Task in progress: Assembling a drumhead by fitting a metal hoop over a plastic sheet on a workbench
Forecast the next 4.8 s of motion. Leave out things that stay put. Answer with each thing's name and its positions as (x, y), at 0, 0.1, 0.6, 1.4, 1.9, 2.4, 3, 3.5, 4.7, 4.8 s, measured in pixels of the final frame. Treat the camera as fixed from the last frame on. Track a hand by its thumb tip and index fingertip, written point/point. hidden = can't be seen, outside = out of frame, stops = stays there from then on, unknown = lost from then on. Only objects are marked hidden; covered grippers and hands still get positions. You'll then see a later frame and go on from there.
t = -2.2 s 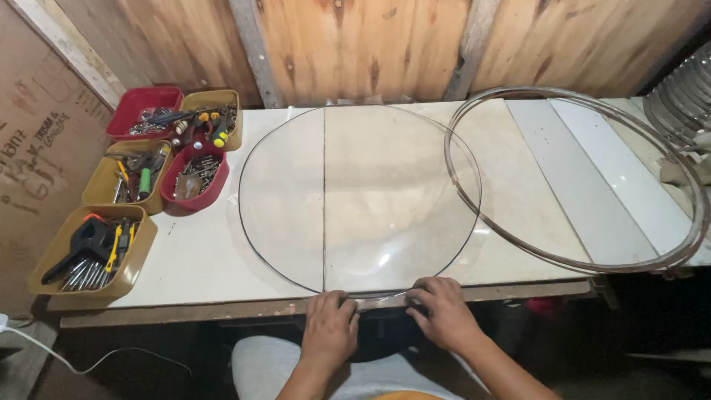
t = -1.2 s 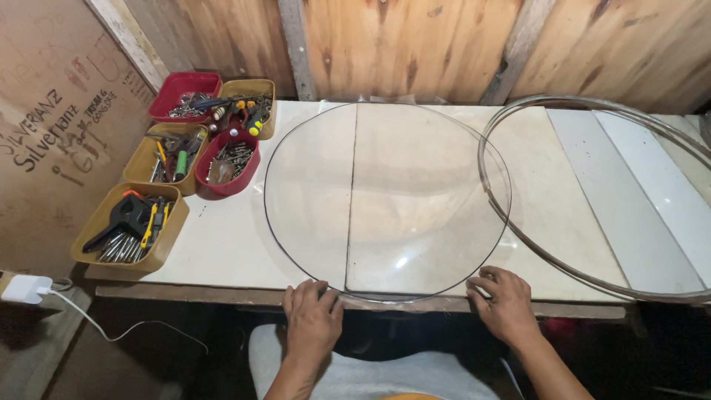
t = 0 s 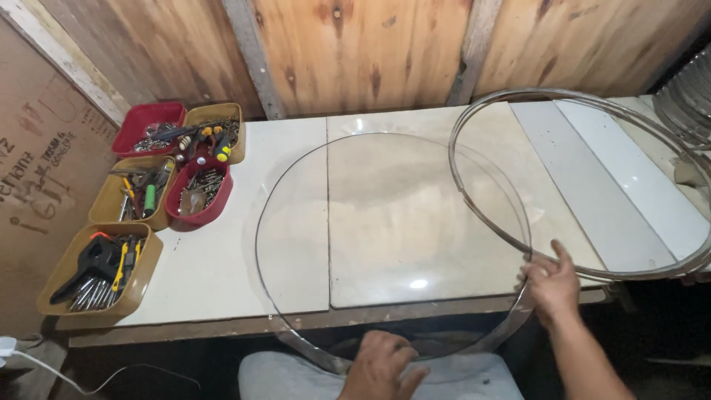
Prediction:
clear round plastic sheet: (393, 247) (407, 241) (430, 234) (447, 236) (422, 187) (409, 156) (384, 195) (367, 223) (323, 213) (336, 220)
silver split metal hoop: (589, 183) (589, 183) (589, 183) (589, 183) (589, 183) (589, 183) (589, 183) (584, 184) (463, 211) (441, 214)
thin rusty brown metal ring: (589, 183) (589, 183) (589, 183) (589, 183) (589, 183) (589, 183) (589, 183) (584, 184) (465, 211) (443, 215)
left hand: (431, 369)/(413, 356) (411, 354)/(398, 342) (302, 271)/(275, 266) (312, 277)/(314, 268) (274, 287)/(266, 278) (271, 290)/(263, 284) (277, 289)/(269, 286) (286, 298)/(277, 288) (213, 297)/(202, 249) (223, 301)/(212, 252)
right hand: (528, 267)/(555, 243) (547, 249)/(572, 225) (568, 262)/(592, 256) (576, 297)/(566, 309) (584, 268)/(584, 262) (584, 256)/(587, 249) (519, 214)/(520, 210) (518, 253)/(520, 240) (469, 321)/(460, 302) (459, 321)/(455, 312)

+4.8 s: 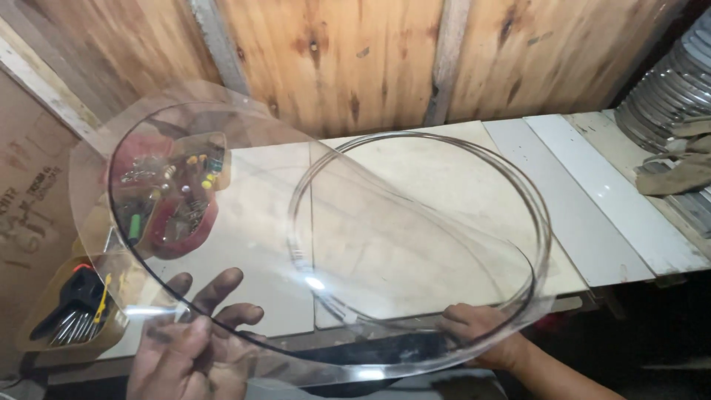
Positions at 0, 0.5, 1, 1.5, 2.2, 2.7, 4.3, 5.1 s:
clear round plastic sheet: (311, 242) (322, 250) (347, 248) (338, 257) (322, 258) (271, 281) (242, 272) (277, 263)
silver split metal hoop: (420, 231) (357, 240) (354, 241) (350, 242) (345, 245) (360, 231) stops
thin rusty brown metal ring: (422, 231) (357, 240) (356, 241) (353, 242) (348, 243) (373, 198) (476, 111) (388, 198)
left hand: (200, 327)/(189, 280) (235, 335)/(220, 298) (278, 323)/(268, 306) (267, 321)/(263, 311) (269, 327)/(252, 292) outside/(106, 359) outside/(155, 369) (255, 375)/(250, 342)
right hand: (443, 336)/(438, 327) (441, 314)/(436, 308) (392, 357)/(392, 349) (368, 353)/(374, 351) (360, 351)/(366, 347) (417, 250)/(404, 244) (600, 150)/(588, 146) (438, 269)/(437, 262)

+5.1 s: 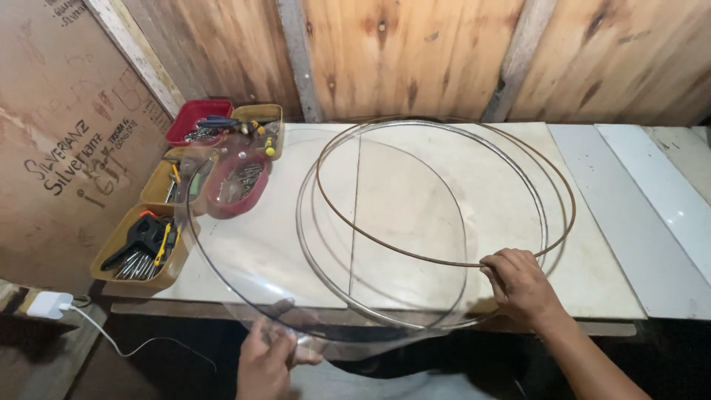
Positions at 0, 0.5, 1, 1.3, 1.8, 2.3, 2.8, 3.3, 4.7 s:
clear round plastic sheet: (324, 239) (357, 264) (396, 241) (400, 241) (403, 239) (403, 238) (406, 233) (405, 232) (398, 228)
thin rusty brown metal ring: (446, 191) (447, 193) (437, 188) (436, 177) (445, 214) (427, 242) (418, 224) (406, 233) (396, 230)
left hand: (294, 340)/(292, 309) (307, 376)/(306, 347) (350, 341)/(347, 326) (354, 343)/(350, 331) (352, 339)/(354, 330) (357, 338)/(367, 333) (363, 338)/(368, 331) (347, 314)/(339, 315) (319, 297)/(312, 291)
right hand: (483, 271)/(483, 264) (482, 270)/(481, 261) (470, 264)/(468, 257) (477, 268)/(475, 263) (475, 317)/(465, 306) (448, 361)/(435, 342) (436, 346)/(419, 331) (524, 273)/(549, 262) (518, 250)/(534, 255)

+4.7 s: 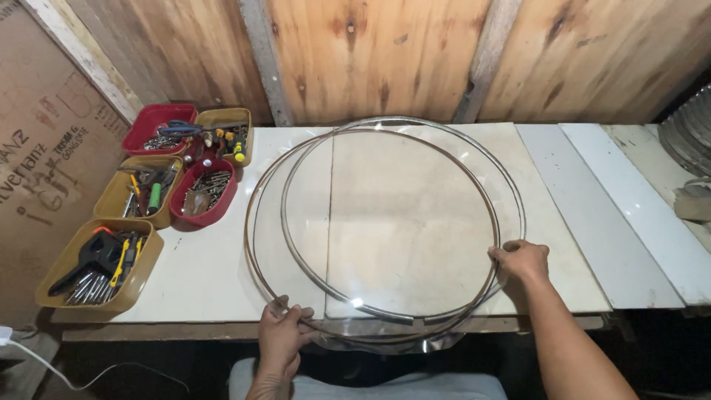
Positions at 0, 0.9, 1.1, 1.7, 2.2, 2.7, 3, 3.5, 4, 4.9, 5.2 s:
clear round plastic sheet: (374, 231) (387, 238) (398, 228) (405, 209) (394, 218) (386, 216) stops
thin rusty brown metal ring: (372, 233) (391, 231) (401, 213) (405, 205) (394, 219) (386, 217) stops
black spring clamp with orange tips: (94, 257) (94, 257) (94, 257) (94, 257) (94, 257) (94, 257) (94, 257) (94, 257) (97, 253) (85, 204) (222, 232)
left hand: (296, 306)/(288, 300) (294, 308)/(288, 300) (304, 300)/(298, 293) (317, 269)/(312, 265) (321, 282)/(314, 297) (316, 283)/(308, 294) (301, 281)/(275, 278) (164, 226)/(158, 224) (73, 279)/(73, 280) (76, 235)/(81, 226) (200, 255)/(210, 242)
right hand: (492, 247)/(506, 251) (527, 244)/(527, 244) (539, 238)/(541, 237) (531, 220)/(529, 218) (504, 247)/(526, 246) (496, 246)/(516, 238) (506, 248)/(523, 241) (511, 250)/(516, 251) stops

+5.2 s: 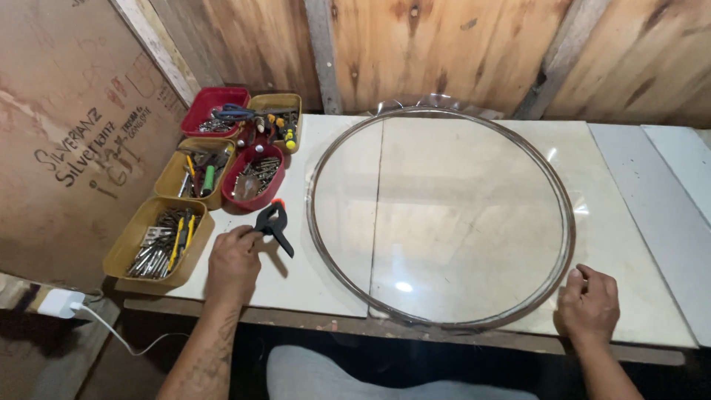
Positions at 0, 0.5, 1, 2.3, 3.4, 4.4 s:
clear round plastic sheet: (440, 217) (440, 217) (440, 217) (440, 221) (445, 225) (460, 246)
thin rusty brown metal ring: (441, 218) (441, 218) (441, 218) (442, 223) (445, 226) (460, 246)
black spring clamp with orange tips: (271, 224) (252, 235) stops
left hand: (249, 245)/(259, 232) (284, 266)/(285, 255) (316, 280)/(316, 275) (340, 288)/(330, 271) (315, 212)/(311, 212) (334, 251)/(334, 244)
right hand: (576, 273)/(578, 267) (574, 274)/(578, 267) (573, 272)/(574, 267) (490, 339)/(494, 325) (473, 354)/(472, 331) (564, 347)/(572, 336)

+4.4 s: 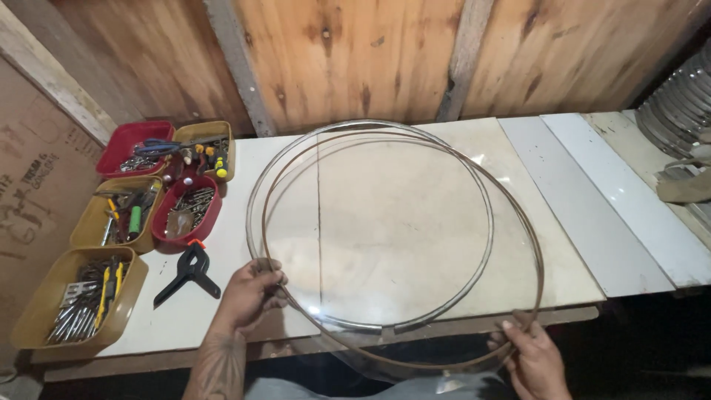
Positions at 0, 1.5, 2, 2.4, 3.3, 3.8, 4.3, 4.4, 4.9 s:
clear round plastic sheet: (402, 248) (382, 232) (384, 236) (383, 233) (386, 230) (387, 228) (387, 214) (387, 217) (387, 242)
thin rusty brown metal ring: (402, 248) (382, 231) (384, 236) (383, 233) (386, 229) (387, 226) (387, 201) (387, 206) (387, 242)
left hand: (279, 274)/(278, 268) (383, 331)/(364, 333) (393, 338)/(385, 338) (397, 341)/(391, 341) (310, 306)/(305, 307) (290, 282)/(266, 268) (281, 276)/(259, 255) (284, 280)/(261, 260) (287, 299)/(281, 300)
right hand: (507, 325)/(512, 313) (490, 198)/(491, 186) (502, 275)/(505, 301) (461, 320)/(454, 318) (460, 314)/(476, 293) (471, 312)/(484, 291) (482, 308)/(494, 280) (484, 308)/(494, 281) (508, 279)/(502, 281)

